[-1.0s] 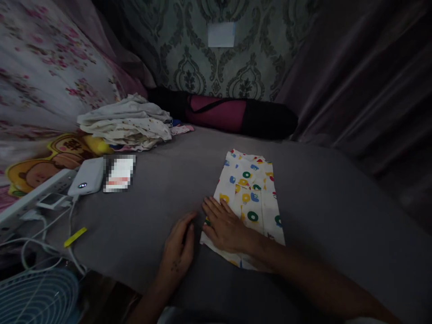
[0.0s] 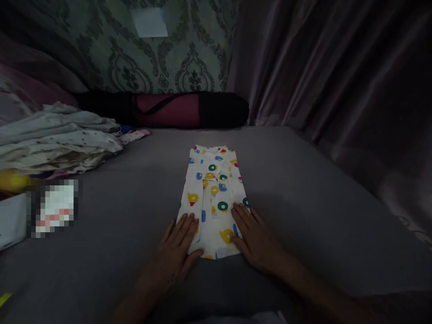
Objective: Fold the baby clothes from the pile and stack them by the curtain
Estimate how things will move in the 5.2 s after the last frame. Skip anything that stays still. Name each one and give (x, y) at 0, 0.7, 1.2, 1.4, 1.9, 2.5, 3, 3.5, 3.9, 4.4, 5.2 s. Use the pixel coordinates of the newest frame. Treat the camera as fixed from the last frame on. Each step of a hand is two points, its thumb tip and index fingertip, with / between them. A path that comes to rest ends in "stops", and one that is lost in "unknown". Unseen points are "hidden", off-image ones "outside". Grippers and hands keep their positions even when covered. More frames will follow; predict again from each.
baby shirt with colorful print: (214, 198) (214, 198) (215, 200) (215, 201) (215, 201) (215, 179) stops
left hand: (199, 250)/(200, 221) (168, 233)/(183, 219) (175, 230)/(190, 217) (178, 223)/(192, 213) (182, 225)/(195, 219) (191, 191)/(188, 191) (185, 192)/(185, 195) (185, 190)/(186, 184) (210, 200)/(211, 184) (199, 195)/(200, 180) (176, 192)/(178, 182)
right hand: (234, 238)/(231, 212) (265, 223)/(256, 218) (261, 233)/(250, 212) (260, 223)/(246, 211) (257, 220)/(243, 214) (246, 189)/(244, 197) (244, 191)/(242, 193) (247, 189)/(243, 183) (223, 202)/(216, 188) (217, 196)/(208, 183) (185, 205)/(178, 191)

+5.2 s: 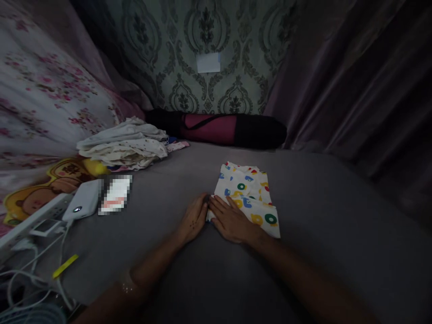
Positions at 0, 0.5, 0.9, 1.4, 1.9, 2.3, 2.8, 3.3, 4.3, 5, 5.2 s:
baby shirt with colorful print: (244, 197) (244, 197) (244, 197) (245, 195) (244, 199) (247, 215) (248, 210) (246, 200) stops
left hand: (205, 205)/(207, 195) (220, 226)/(222, 205) (217, 227)/(223, 211) (222, 211)/(223, 210) (203, 213)/(224, 204) (205, 228)/(224, 222) (221, 207)/(220, 205) (220, 185)/(223, 186) (221, 184)/(219, 182) (236, 193)/(227, 180) (237, 193)/(227, 181)
right hand: (211, 220)/(207, 204) (247, 220)/(241, 202) (267, 241)/(261, 216) (272, 232)/(263, 214) (282, 234)/(263, 210) (297, 259)/(270, 229) (280, 225)/(272, 225) (271, 190)/(267, 191) (273, 190)/(270, 189) (244, 194)/(245, 184) (252, 193)/(256, 184)

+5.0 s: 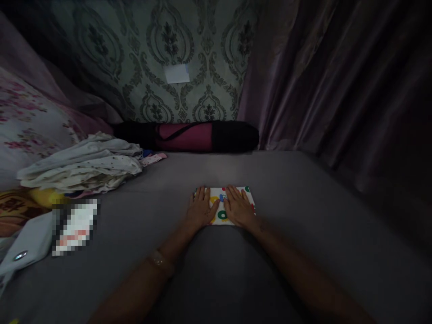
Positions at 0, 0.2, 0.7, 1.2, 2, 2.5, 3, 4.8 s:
left hand: (217, 201)/(208, 189) (218, 201)/(208, 189) (182, 201)/(177, 193) stops
right hand: (224, 200)/(225, 189) (233, 198)/(236, 188) (228, 201)/(230, 190) (217, 196)/(217, 185) (196, 200)/(196, 187) (191, 207)/(193, 195) (216, 227)/(205, 215) (247, 200)/(246, 200)

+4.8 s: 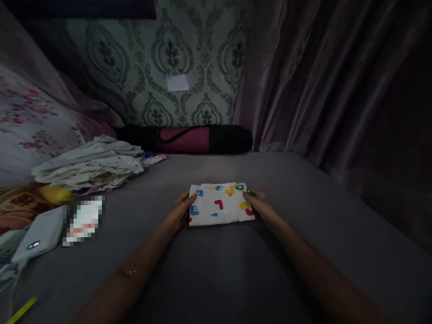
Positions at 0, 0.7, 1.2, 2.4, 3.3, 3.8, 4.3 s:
baby shirt with colorful print: (220, 204) (221, 207) (221, 207) (221, 207) (219, 209) (225, 210) (246, 185)
left hand: (198, 195)/(197, 192) (218, 203)/(216, 190) (217, 205)/(212, 194) (187, 194)/(192, 194) (199, 200)/(193, 200) unknown
right hand: (242, 193)/(241, 194) (226, 202)/(224, 191) (225, 204)/(225, 193) (189, 213)/(190, 199) (217, 232)/(216, 207) (218, 235)/(221, 205) (248, 214)/(255, 182)

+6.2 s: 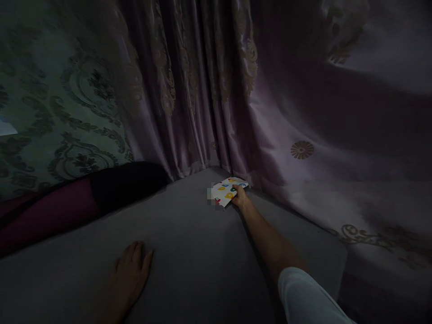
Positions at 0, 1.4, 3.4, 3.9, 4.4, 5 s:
baby shirt with colorful print: (228, 191) (224, 193) (221, 202) stops
left hand: (148, 255)/(140, 246) (147, 255)/(139, 246) (148, 250)/(141, 244) (131, 259)/(135, 249) unknown
right hand: (231, 186)/(228, 183) (228, 185)/(226, 183) (184, 215)/(184, 210) (148, 259)/(153, 242) stops

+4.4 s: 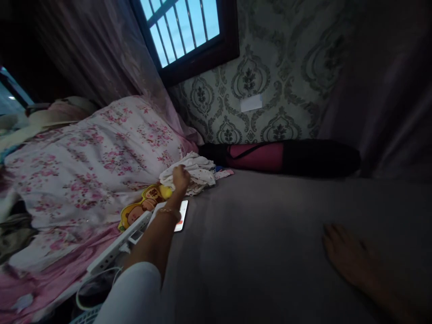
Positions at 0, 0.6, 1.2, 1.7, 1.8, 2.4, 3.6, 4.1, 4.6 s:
white long-sleeved baby shirt: (189, 166) (188, 162) (252, 185) (285, 220) (286, 222) (307, 233) (364, 246) (373, 242) (379, 190)
left hand: (187, 171)/(187, 165) (176, 163)/(172, 161) (245, 139)/(244, 139) (283, 182)/(275, 182) (284, 188)/(277, 186) (290, 215)/(291, 207) (291, 206)/(286, 202) (310, 186)/(294, 183) (306, 99)/(291, 97)
right hand: (328, 240)/(325, 228) (329, 239)/(326, 228) (329, 239)/(325, 227) (349, 225)/(336, 221) (346, 224)/(333, 221) (340, 221)/(337, 218) outside outside unknown

